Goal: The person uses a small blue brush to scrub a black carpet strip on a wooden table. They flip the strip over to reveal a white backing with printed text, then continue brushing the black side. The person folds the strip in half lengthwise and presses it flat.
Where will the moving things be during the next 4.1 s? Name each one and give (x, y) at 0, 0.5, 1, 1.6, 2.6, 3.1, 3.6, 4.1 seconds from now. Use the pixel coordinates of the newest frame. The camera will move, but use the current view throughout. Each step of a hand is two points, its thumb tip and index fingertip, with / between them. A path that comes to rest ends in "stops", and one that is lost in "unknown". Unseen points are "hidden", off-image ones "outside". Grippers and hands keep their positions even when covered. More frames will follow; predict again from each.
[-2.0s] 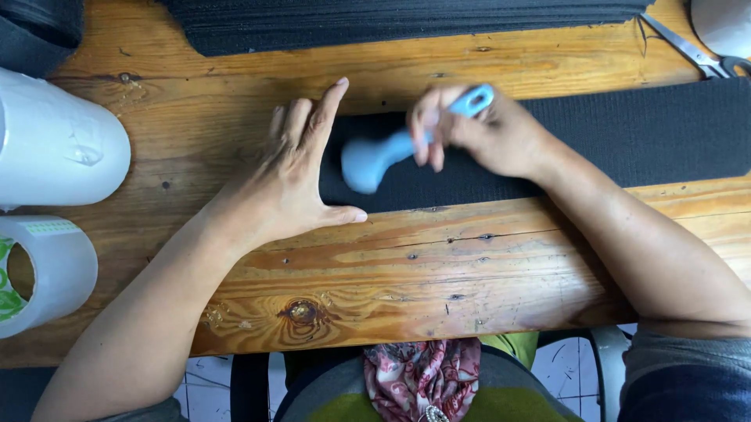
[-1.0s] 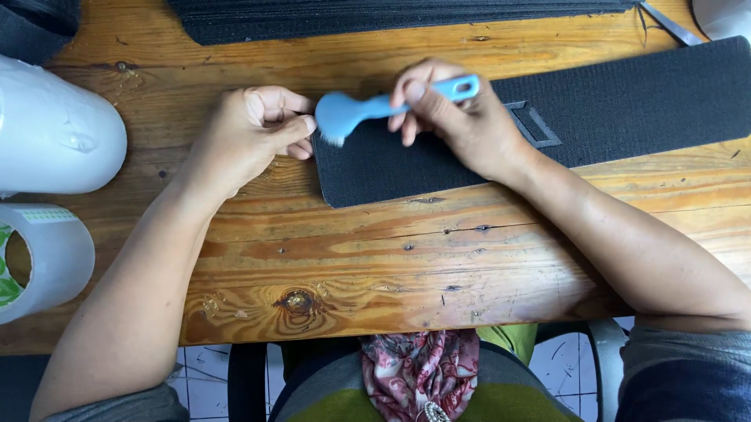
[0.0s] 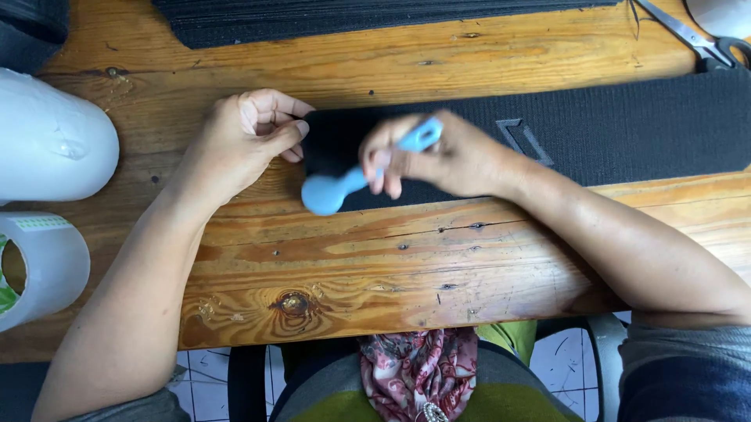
small blue brush: (364, 173) (392, 102) (563, 50) (703, 27) (686, 35) outside stops
black strip with logo cutout and white printed backing: (528, 141) (527, 141) (467, 117) (431, 114) (444, 142) (454, 71) (453, 77) (401, 59)
left hand: (307, 128)/(314, 117) (312, 132)/(315, 122) (249, 115)/(259, 91) (221, 110)/(232, 93) (202, 72)/(212, 60) (196, 32)/(187, 11) (222, 70)/(203, 60) (153, 31)/(138, 37)
right hand: (376, 162)/(367, 174) (402, 89)/(390, 109) (572, 18)/(551, 46) (729, 5)/(708, 16) (632, 98)/(610, 60) (608, 69)/(628, 36) (615, 82)/(634, 50) (651, 63)/(669, 47)

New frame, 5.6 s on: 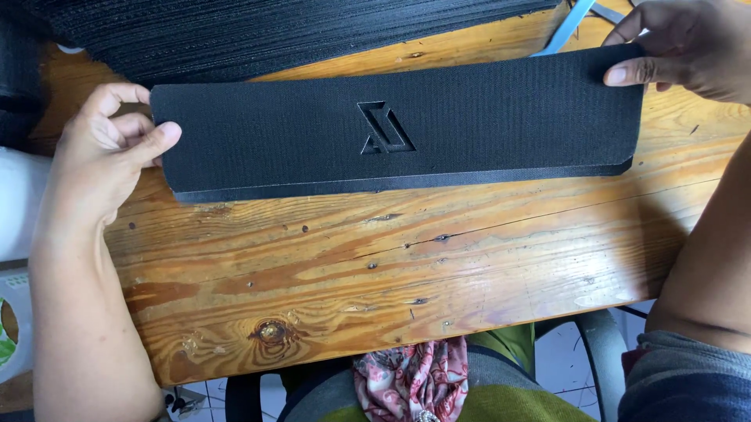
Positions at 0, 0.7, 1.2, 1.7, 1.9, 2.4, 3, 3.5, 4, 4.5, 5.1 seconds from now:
small blue brush: (568, 28) (568, 28) (568, 28) (568, 28) (568, 28) (579, 69) (553, 92) (631, 72) (506, 110) (516, 93) (561, 37)
plain black carpet strip: (405, 183) (385, 136) (387, 171) (386, 190) (388, 188) (384, 183) (381, 175) (380, 87) (388, 180) (399, 185) (393, 175)
left hand: (172, 129)/(151, 100) (209, 163)/(215, 135) (249, 233)/(245, 137) (240, 246)/(253, 151) (240, 245)/(252, 151) (240, 243)/(252, 147) (243, 236)/(252, 147) (197, 144)/(168, 122) (212, 151)/(210, 114) (297, 212)/(311, 160) (321, 230)/(305, 141)
right hand: (612, 79)/(607, 54) (585, 86)/(583, 61) (484, 229)/(446, 135) (472, 199)/(463, 120) (520, 154)/(524, 111) (586, 75)/(609, 58) (555, 124)/(549, 83) (634, 81)/(642, 49) (516, 131)/(534, 123) (533, 88)/(528, 64) (592, 63)/(578, 23)

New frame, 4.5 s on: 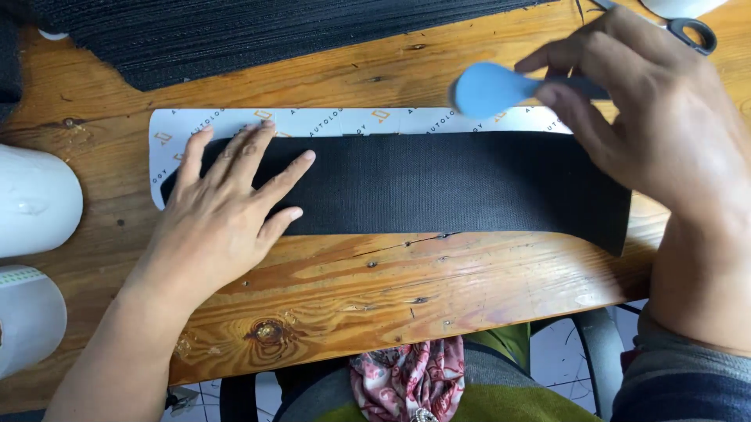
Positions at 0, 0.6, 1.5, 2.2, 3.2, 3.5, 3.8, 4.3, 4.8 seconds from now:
small blue brush: (528, 89) (571, 31) (458, 126) (524, 21) stops
plain black carpet strip: (399, 183) (393, 172) (331, 141) (347, 149) (317, 157) (300, 146) (404, 110) (399, 129) (375, 138)
left hand: (295, 210)/(309, 156) (319, 228)/(303, 136) (315, 204)/(318, 129) (279, 189)/(316, 178) (197, 162)/(232, 109) (179, 145)/(195, 118) (209, 144)/(130, 134) (215, 119)/(162, 128) (293, 146)/(303, 119)
right hand: (540, 84)/(535, 59) (599, 60)/(585, 18) (435, 188)/(465, 153) (440, 156)/(417, 83) (578, 223)/(518, 155) (560, 131)/(552, 136) (623, 75)/(620, 34) (599, 97)/(612, 108) (559, 119)/(596, 142)

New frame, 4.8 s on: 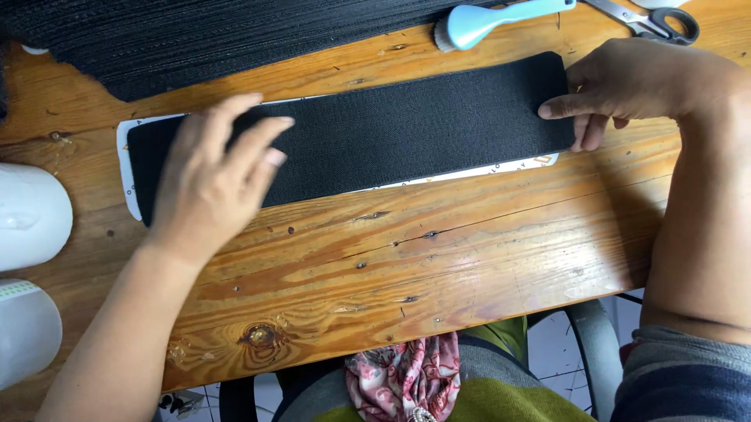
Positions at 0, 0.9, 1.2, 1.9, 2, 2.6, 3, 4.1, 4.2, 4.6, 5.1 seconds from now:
small blue brush: (502, 16) (491, 25) (500, 25) (458, 101) (445, 127) (491, 86) (479, 71) (548, 68) (564, 105) (562, 85) (560, 57)
plain black carpet strip: (358, 138) (336, 140) stops
left hand: (276, 149)/(285, 122) (387, 184)/(404, 128) stops
right hand: (544, 112)/(581, 134) (533, 27)/(530, 15) (538, 26)/(540, 13) (470, 94)/(478, 92) (454, 127)/(457, 120) (541, 81)/(521, 53) (497, 42)/(465, 66) (583, 13)/(563, 37) (571, 65)/(560, 95) (585, 35)/(567, 65) outside/(581, 28)

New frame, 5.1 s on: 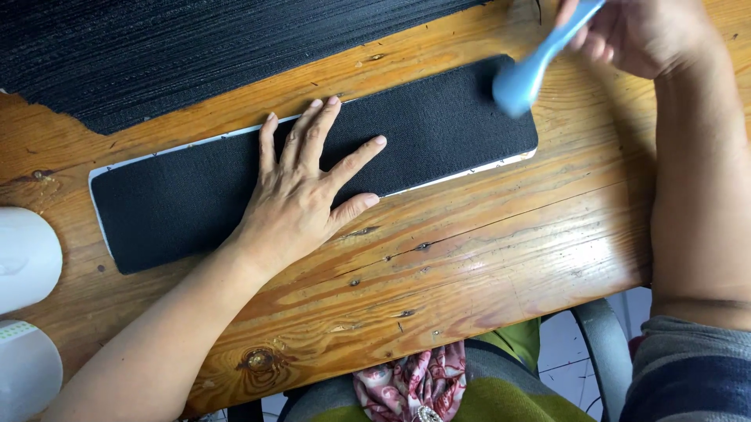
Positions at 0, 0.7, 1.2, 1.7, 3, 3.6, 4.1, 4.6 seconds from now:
small blue brush: (543, 55) (483, 80) (471, 127) (463, 83) (442, 133) (419, 120) (417, 100) (419, 80)
black strip with logo cutout and white printed backing: (313, 164) (313, 164) (323, 166) (336, 164) (351, 152) (366, 148) (367, 153) (382, 155)
plain black carpet strip: (316, 165) (316, 165) (325, 165) (338, 164) (354, 152) (369, 147) (370, 152) (385, 154)
left hand: (375, 198)/(382, 139) (379, 197)/(370, 141) (363, 204)/(384, 145) (355, 209)/(379, 139) (362, 196)/(363, 127) (383, 204)/(352, 114) (390, 207)/(363, 115) (396, 202)/(366, 105)
right hand: outside/(562, 24) (494, 46)/(478, 67) (468, 98)/(458, 126) (478, 51)/(463, 70) (436, 106)/(433, 134) (432, 95)/(419, 108) (427, 75)/(419, 96) (437, 49)/(419, 69)

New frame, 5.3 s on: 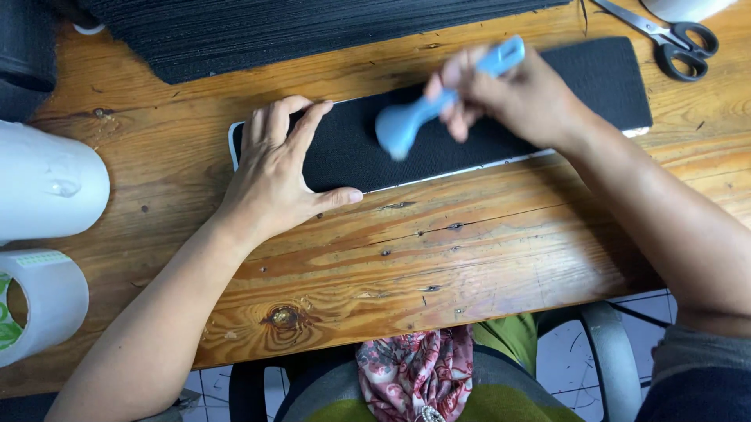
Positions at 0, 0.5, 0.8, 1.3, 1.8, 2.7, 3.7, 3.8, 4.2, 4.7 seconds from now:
small blue brush: (437, 103) (403, 97) (403, 89) (395, 108) (376, 100) (324, 131) (397, 109) (401, 111) (453, 81) (510, 55)
black strip with logo cutout and white printed backing: (440, 124) (444, 121) (452, 115) (461, 115) (467, 121) (473, 126) (465, 120) (467, 123) (446, 141) (435, 131)
plain black carpet strip: (442, 123) (446, 118) (454, 113) (464, 112) (465, 117) (471, 125) (461, 119) (464, 122) (443, 141) (433, 131)
left hand: (360, 194)/(329, 104) (367, 198)/(325, 80) (370, 191)/(328, 78) (300, 203)/(271, 110) (298, 207)/(271, 117) (305, 219)/(276, 124) (334, 193)/(319, 107) (328, 187)/(319, 117) (349, 197)/(309, 123) (340, 192)/(329, 115)
right hand: (446, 75)/(433, 100) (413, 66)/(401, 88) (414, 54)/(397, 79) (402, 80)/(390, 103) (387, 82)/(368, 89) (329, 123)/(313, 127) (405, 85)/(386, 103) (410, 89)/(390, 103) (458, 56)/(444, 75) (526, 25)/(509, 44)

